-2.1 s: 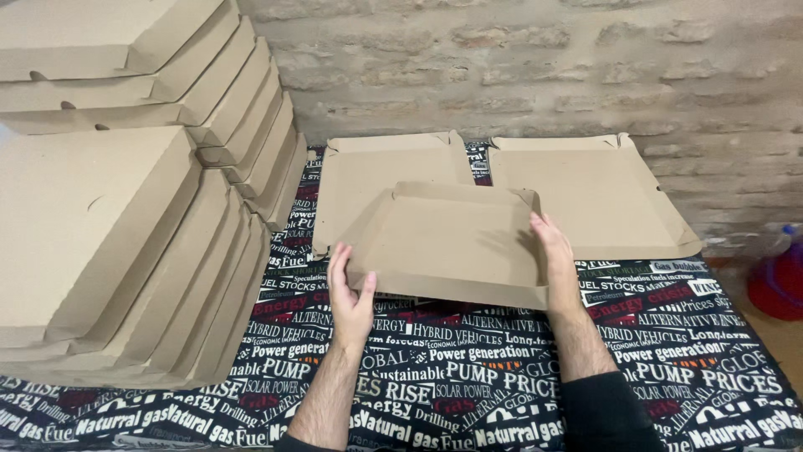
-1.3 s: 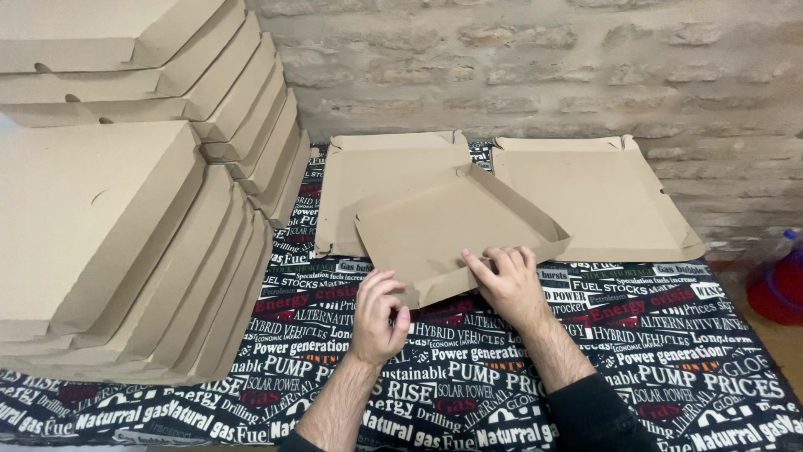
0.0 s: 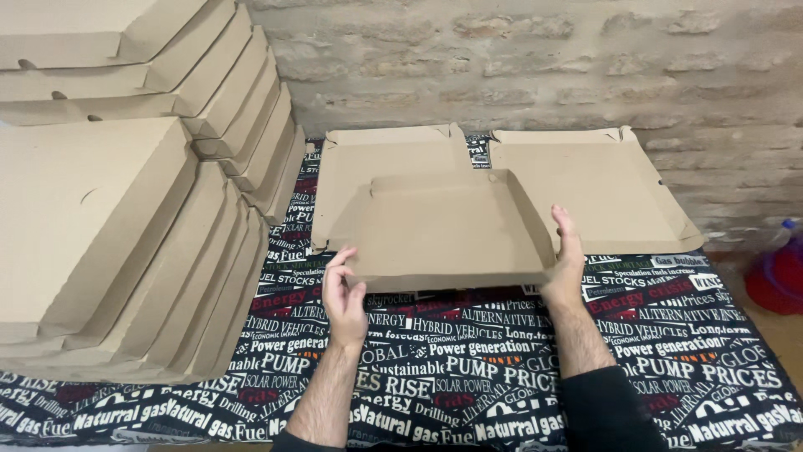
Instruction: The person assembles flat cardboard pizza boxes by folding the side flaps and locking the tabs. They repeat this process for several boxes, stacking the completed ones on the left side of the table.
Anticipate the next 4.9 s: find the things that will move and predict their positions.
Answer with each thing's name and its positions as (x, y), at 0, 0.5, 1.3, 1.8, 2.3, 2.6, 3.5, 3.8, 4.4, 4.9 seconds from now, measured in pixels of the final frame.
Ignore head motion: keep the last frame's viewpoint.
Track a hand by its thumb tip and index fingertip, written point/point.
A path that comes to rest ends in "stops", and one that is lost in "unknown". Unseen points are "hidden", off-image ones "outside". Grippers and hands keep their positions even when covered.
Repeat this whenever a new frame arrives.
brown cardboard pizza box base: (447, 234) (468, 227) (469, 225) (455, 223) (368, 207) stops
brown cardboard pizza box lid: (587, 190) (587, 190) (587, 190) (587, 190) (587, 190) (586, 190) (601, 195) (587, 233) (601, 236) (591, 234)
left hand: (362, 280)/(356, 279) (397, 285)/(377, 251) (417, 292)/(412, 289) (399, 285)/(394, 265) (320, 273)/(307, 229) (407, 279)/(399, 252) (432, 295)/(434, 284) (491, 294)/(492, 284) (514, 286)/(524, 281) (502, 276)/(500, 267)
right hand: (524, 255)/(556, 212) (495, 259)/(482, 249) (470, 269)/(458, 266) (469, 272)/(462, 254) (540, 248)/(550, 231) (535, 252)/(541, 241) (595, 221)/(588, 215) (553, 278)/(556, 271) (546, 281)/(547, 280) (566, 273)/(579, 267)

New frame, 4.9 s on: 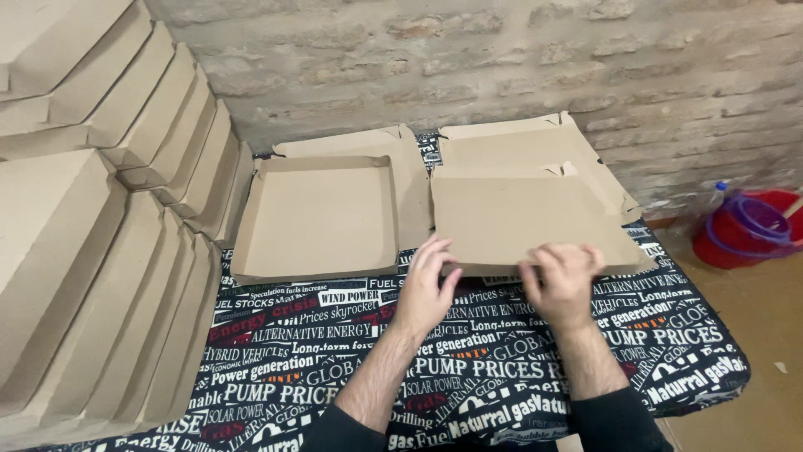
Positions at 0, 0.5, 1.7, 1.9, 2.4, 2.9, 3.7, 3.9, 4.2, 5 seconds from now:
brown cardboard pizza box lid: (529, 222) (503, 227) (523, 221) (523, 222) (522, 220) (508, 217) (505, 221) (521, 221) (516, 219) (512, 219)
left hand: (459, 271)/(456, 263) (409, 253)/(399, 249) (460, 277)/(455, 270) (465, 279)/(464, 271) (462, 277)/(464, 273) (442, 267)/(431, 262) (429, 260)/(398, 226) (467, 295)/(458, 263) (457, 289)/(449, 288) (461, 284)/(455, 269)
right hand: (520, 261)/(531, 253) (582, 250)/(613, 224) (516, 262)/(506, 252) (514, 267)/(500, 258) (512, 268)/(499, 259) (531, 253)/(554, 229) (545, 252)/(558, 243) (510, 268)/(498, 259) (507, 267)/(496, 253) (494, 280)/(487, 262)

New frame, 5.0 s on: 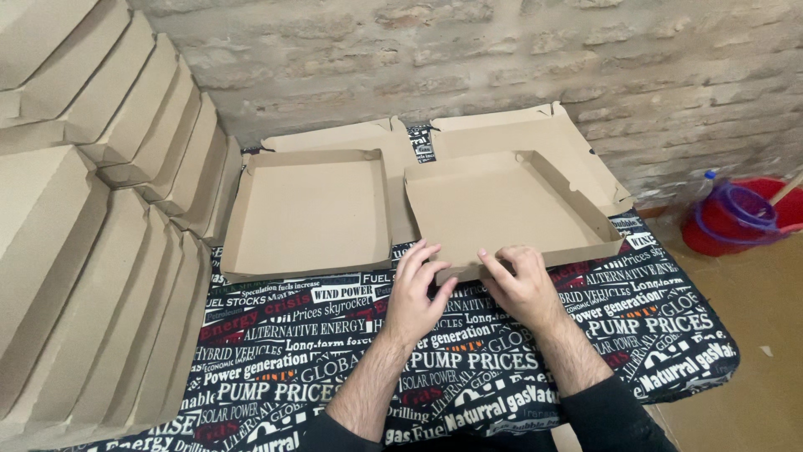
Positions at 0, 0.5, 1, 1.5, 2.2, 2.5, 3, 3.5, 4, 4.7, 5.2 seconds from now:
brown cardboard pizza box base: (310, 212) (310, 212) (310, 212) (310, 212) (310, 212) (310, 212) (310, 212) (316, 216) (336, 228) (334, 237) (333, 249)
brown cardboard pizza box lid: (504, 212) (490, 226) (511, 216) (506, 214) (509, 217) (514, 218) (546, 192) (497, 110) (430, 109) (343, 173) (340, 186)
left hand: (455, 278)/(448, 263) (394, 269)/(388, 264) (447, 283)/(434, 246) (445, 275)/(447, 266) (447, 286)/(444, 261) (459, 289)/(459, 269) (293, 276)/(266, 253) (275, 284)/(257, 280) (290, 292)/(275, 288) (294, 295)/(280, 282) (294, 296)/(279, 279)
right hand: (487, 273)/(480, 255) (558, 239)/(592, 212) (516, 256)/(504, 248) (499, 264)/(490, 255) (498, 285)/(505, 290) (547, 251)/(543, 255) (597, 222)/(608, 224) (525, 147)/(537, 123) (453, 132)/(469, 99) (367, 193)/(359, 169) (360, 209)/(348, 184)

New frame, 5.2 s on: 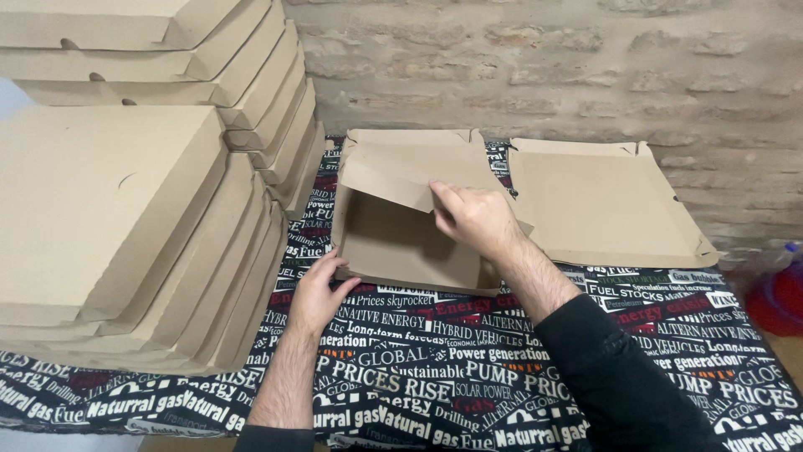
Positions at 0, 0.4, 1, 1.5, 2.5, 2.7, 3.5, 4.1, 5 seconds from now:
brown cardboard pizza box base: (412, 245) (404, 255) (384, 277) hidden hidden hidden hidden hidden hidden
brown cardboard pizza box lid: (427, 186) (419, 194) (421, 217) stops
left hand: (357, 283)/(346, 264) (358, 282)/(344, 260) (355, 280)/(320, 236) (353, 283)/(335, 241) (353, 288)/(352, 249) stops
right hand: (440, 212)/(435, 186) (428, 224)/(421, 200) (416, 274)/(404, 252) (420, 281)/(406, 259) (494, 296)/(490, 262) (497, 296)/(491, 264) (490, 292)/(489, 266) (492, 291)/(497, 267) (491, 295)/(491, 271)

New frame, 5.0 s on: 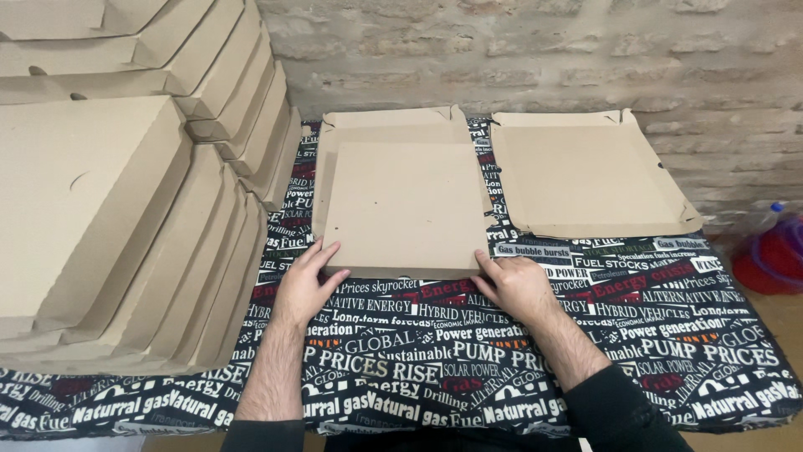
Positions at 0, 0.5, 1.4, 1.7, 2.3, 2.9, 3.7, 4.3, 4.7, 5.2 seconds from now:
brown cardboard pizza box lid: (408, 206) (407, 205) (406, 205) (406, 205) (406, 206) (405, 207) (397, 177) (210, 185) outside outside
left hand: (346, 274)/(338, 243) (344, 275)/(338, 244) (343, 275)/(337, 244) (343, 275)/(337, 245) (344, 275)/(338, 244) (350, 269)/(319, 237) (380, 245)/(355, 239) (11, 304)/outside outside outside
right hand: (479, 277)/(477, 253) (479, 275)/(478, 254) (479, 276)/(477, 254) (478, 276)/(477, 254) (449, 232)/(456, 214) (461, 234)/(490, 237) (490, 225)/(481, 224) (499, 223)/(476, 240) (485, 226)/(471, 240) (482, 232)/(470, 246)

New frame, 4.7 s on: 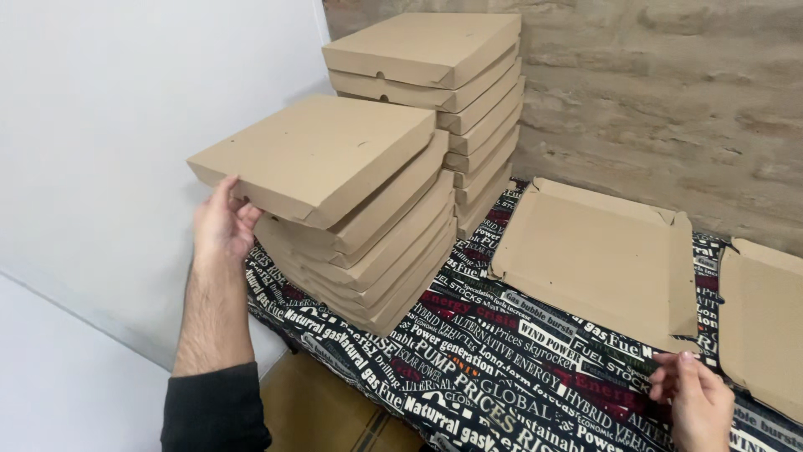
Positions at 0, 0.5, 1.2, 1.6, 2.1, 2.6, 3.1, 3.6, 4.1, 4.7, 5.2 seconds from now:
brown cardboard pizza box lid: (319, 151) (333, 152) (364, 157) stops
brown cardboard pizza box base blank: (596, 256) (596, 256) (596, 256) (607, 252) (617, 258) (671, 310) (679, 306) (672, 302) (673, 325) (668, 297) (673, 304)
left hand: (238, 175)/(234, 183) (261, 179)/(235, 192) (605, 333)/(604, 315) (600, 323)/(599, 310) (612, 292)/(600, 290) (589, 366)/(587, 321) (586, 353)/(583, 348) (589, 357)/(582, 339) (536, 322)/(527, 309) (571, 339)/(571, 324) (563, 340)/(554, 341)
right hand: (683, 351)/(656, 357) (676, 355)/(652, 362) (717, 363)/(692, 369) (724, 365)/(696, 371) (730, 369)/(736, 357) (672, 386)/(677, 332) (649, 366)/(645, 333) (635, 373)/(658, 333) outside/(776, 362) (661, 357)/(669, 355) (666, 359)/(673, 360)

